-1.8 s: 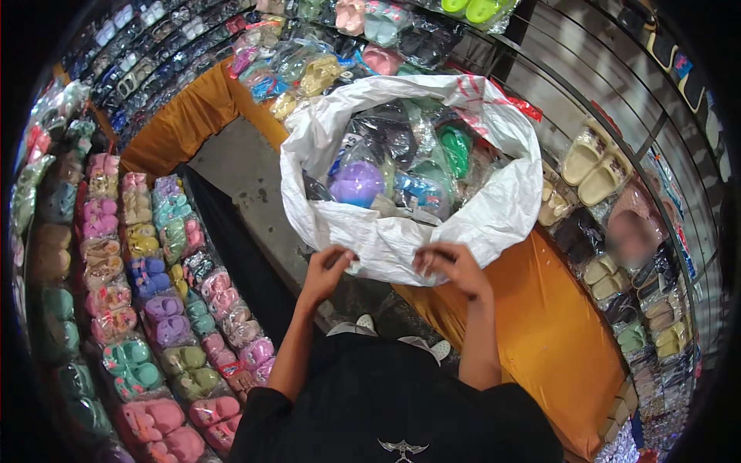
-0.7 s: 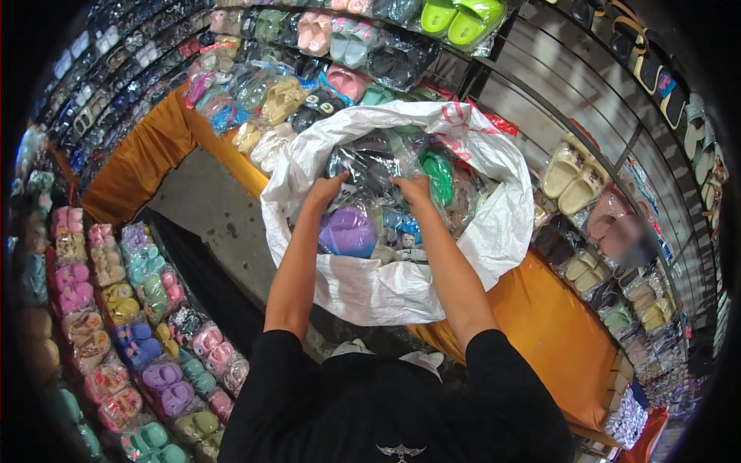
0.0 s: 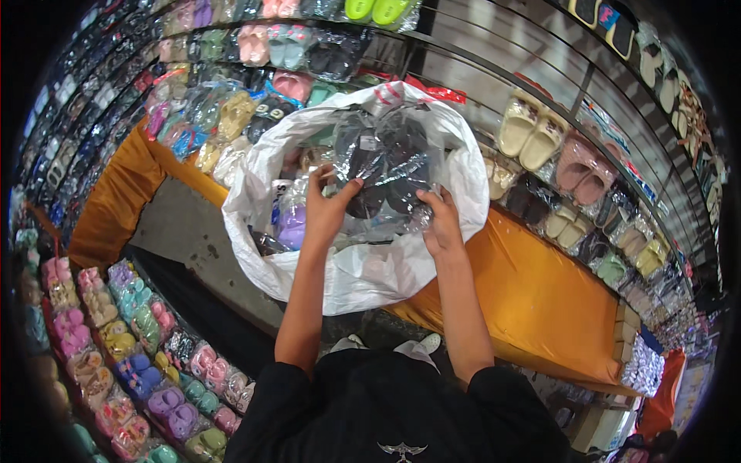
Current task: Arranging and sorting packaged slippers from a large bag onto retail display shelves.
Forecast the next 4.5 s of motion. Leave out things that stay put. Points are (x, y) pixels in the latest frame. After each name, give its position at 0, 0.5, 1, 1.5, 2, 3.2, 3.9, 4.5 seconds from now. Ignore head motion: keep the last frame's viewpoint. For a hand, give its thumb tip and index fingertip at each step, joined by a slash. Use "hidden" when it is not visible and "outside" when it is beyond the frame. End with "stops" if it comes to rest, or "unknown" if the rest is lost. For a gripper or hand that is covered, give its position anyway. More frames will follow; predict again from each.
black slippers in clear plastic bag: (386, 164) (530, 246) (527, 287) (530, 288) (534, 287) (535, 290) (539, 294) (537, 296)
left hand: (359, 182)/(331, 168) (500, 261)/(480, 237) (501, 285)/(494, 289) (496, 282)/(489, 284) (501, 275)/(495, 279) (495, 273)/(492, 274) (501, 282)/(492, 275) (497, 286)/(490, 277)
right hand: (420, 193)/(426, 183) (526, 285)/(535, 278) (519, 306)/(523, 308) (532, 303)/(530, 306) (538, 306)/(536, 304) (544, 303)/(546, 303) (550, 305)/(552, 305) (546, 308)/(542, 307)

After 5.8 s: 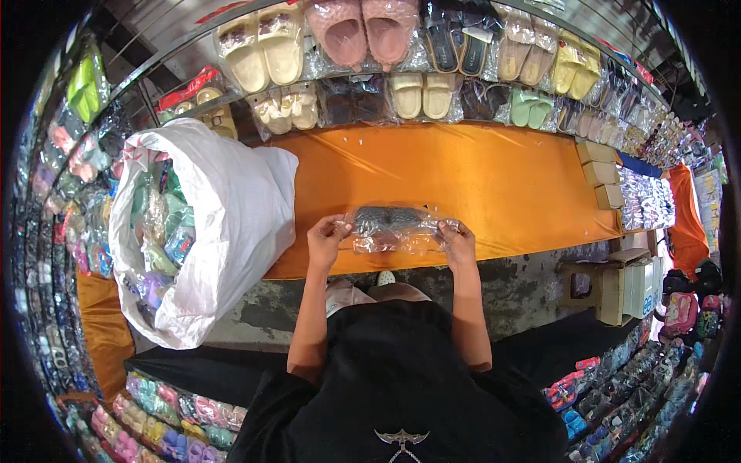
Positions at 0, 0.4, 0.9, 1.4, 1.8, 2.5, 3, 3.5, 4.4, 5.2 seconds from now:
black slippers in clear plastic bag: (389, 223) (384, 224) (387, 224) (387, 212) (385, 221) (387, 215) (340, 178) (190, 129) (192, 60) (190, 72)
left hand: (346, 226)/(342, 222) (344, 236)/(337, 218) (345, 236)/(346, 225) (339, 232)/(344, 229) (348, 248)/(345, 249) (369, 238)/(368, 240) (323, 239)/(315, 227) (183, 182)/(187, 184) (182, 107)/(176, 97) (188, 112)/(174, 110)
right hand: (441, 223)/(443, 222) (435, 232)/(440, 223) (433, 237)/(438, 215) (434, 232)/(434, 224) (430, 243)/(436, 237) (406, 234)/(412, 234) (373, 224)/(381, 210) (238, 151)/(244, 141) (220, 85)/(230, 70) (219, 101)/(233, 78)

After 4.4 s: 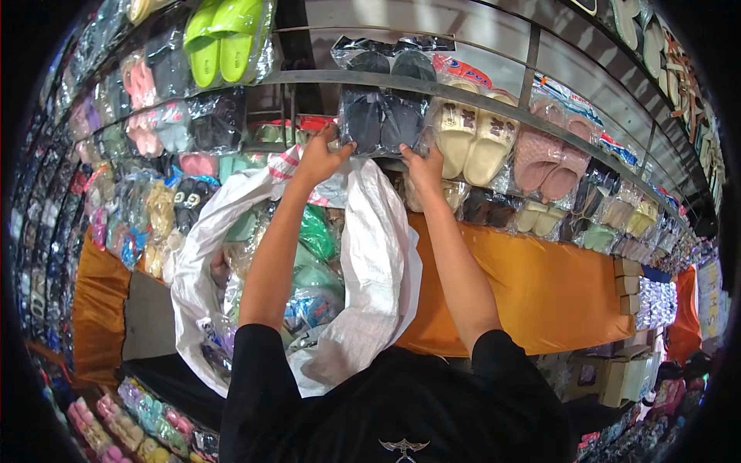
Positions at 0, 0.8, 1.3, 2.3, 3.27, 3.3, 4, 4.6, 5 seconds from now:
black slippers in clear plastic bag: (386, 102) (383, 115) stops
bagged purple and blue slippers: (229, 338) (229, 338) (229, 338) (229, 338) (255, 347) (252, 346) (262, 334) (246, 356) (248, 338)
left hand: (352, 148)/(334, 128) (351, 156)/(331, 143) (350, 160)/(339, 148) (316, 278)/(313, 269) (231, 359)/(219, 350) (231, 359)/(216, 350) (247, 349)/(229, 337) (251, 377)/(228, 365) (251, 389)/(226, 375)
right hand: (403, 147)/(414, 135) (401, 165)/(425, 150) (402, 162)/(416, 131) (342, 276)/(338, 261) (264, 335)/(259, 309) (259, 338)/(254, 309) (254, 337)/(255, 309) (251, 367)/(242, 350) (248, 380)/(240, 366)

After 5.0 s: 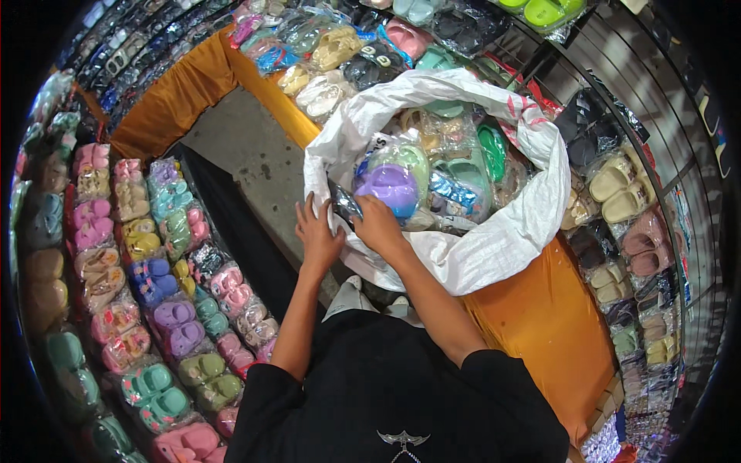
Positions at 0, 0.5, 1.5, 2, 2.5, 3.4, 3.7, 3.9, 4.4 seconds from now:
bagged black and tan sandals with gold chain: (344, 205) (343, 206) (450, 166) (494, 164) (526, 178) (562, 292) (534, 295) (521, 296) (516, 301)
large white woven sack: (437, 183) (441, 183) (456, 179) (452, 182) (439, 177) stops
left hand: (338, 230)/(328, 201) (340, 225)/(319, 191) (409, 191)/(394, 148) (448, 187)/(441, 154) (484, 182)/(481, 155) (543, 284)/(541, 271) (518, 289)/(512, 279) (506, 287)/(498, 280) (503, 305)/(499, 312)
right hand: (354, 218)/(356, 201) (347, 224)/(351, 197) (458, 192)/(473, 180) (517, 198)/(531, 191) (550, 212)/(565, 206) (572, 309)/(576, 307) (541, 311)/(546, 310) (530, 312)/(533, 310) (508, 321)/(514, 315)

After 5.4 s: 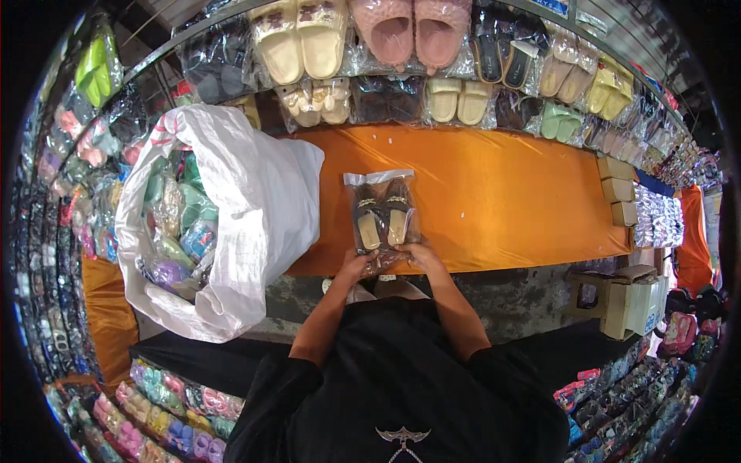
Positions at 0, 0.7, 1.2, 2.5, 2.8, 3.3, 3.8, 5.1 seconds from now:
bagged black and tan sandals with gold chain: (382, 215) (383, 218) (379, 220) (384, 222) (386, 231) (389, 224) (390, 222) (390, 216)
left hand: (376, 252)/(376, 245) (367, 251)/(367, 253) (355, 256)/(355, 258) (353, 231)/(351, 234) (354, 228)/(350, 225) (356, 230)/(350, 218) (349, 227)/(340, 212) (357, 246)/(358, 239)
right hand: (396, 246)/(400, 232) (404, 245)/(405, 245) (412, 243)/(411, 247) (417, 229)/(420, 228) (420, 219)/(421, 217) (415, 228)/(421, 215) (415, 227)/(426, 216) (430, 239)/(434, 234)

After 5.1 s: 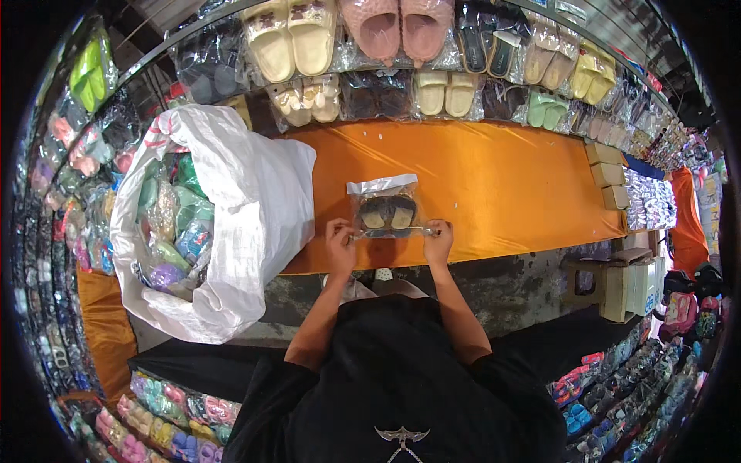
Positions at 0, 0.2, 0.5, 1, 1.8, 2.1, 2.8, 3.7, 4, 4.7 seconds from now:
bagged black and tan sandals with gold chain: (386, 208) (387, 207) (380, 212) (388, 215) (218, 153) (139, 160) (155, 86) (167, 84) (148, 95) (137, 103)
left hand: (354, 240)/(355, 233) (354, 235)/(349, 229) (353, 236)/(358, 232) (368, 243)/(365, 235) (241, 216)/(229, 197) (153, 199)/(153, 189) (161, 110)/(157, 101) (179, 115)/(168, 110) (168, 121)/(169, 112) (159, 246)/(160, 238)
right hand: (427, 230)/(431, 225) (423, 232)/(428, 226) (419, 237)/(415, 223) (399, 245)/(406, 231) (301, 181)/(303, 151) (189, 163)/(191, 133) (188, 94)/(195, 68) (203, 99)/(209, 81) (185, 113)/(183, 98) (168, 244)/(169, 230)

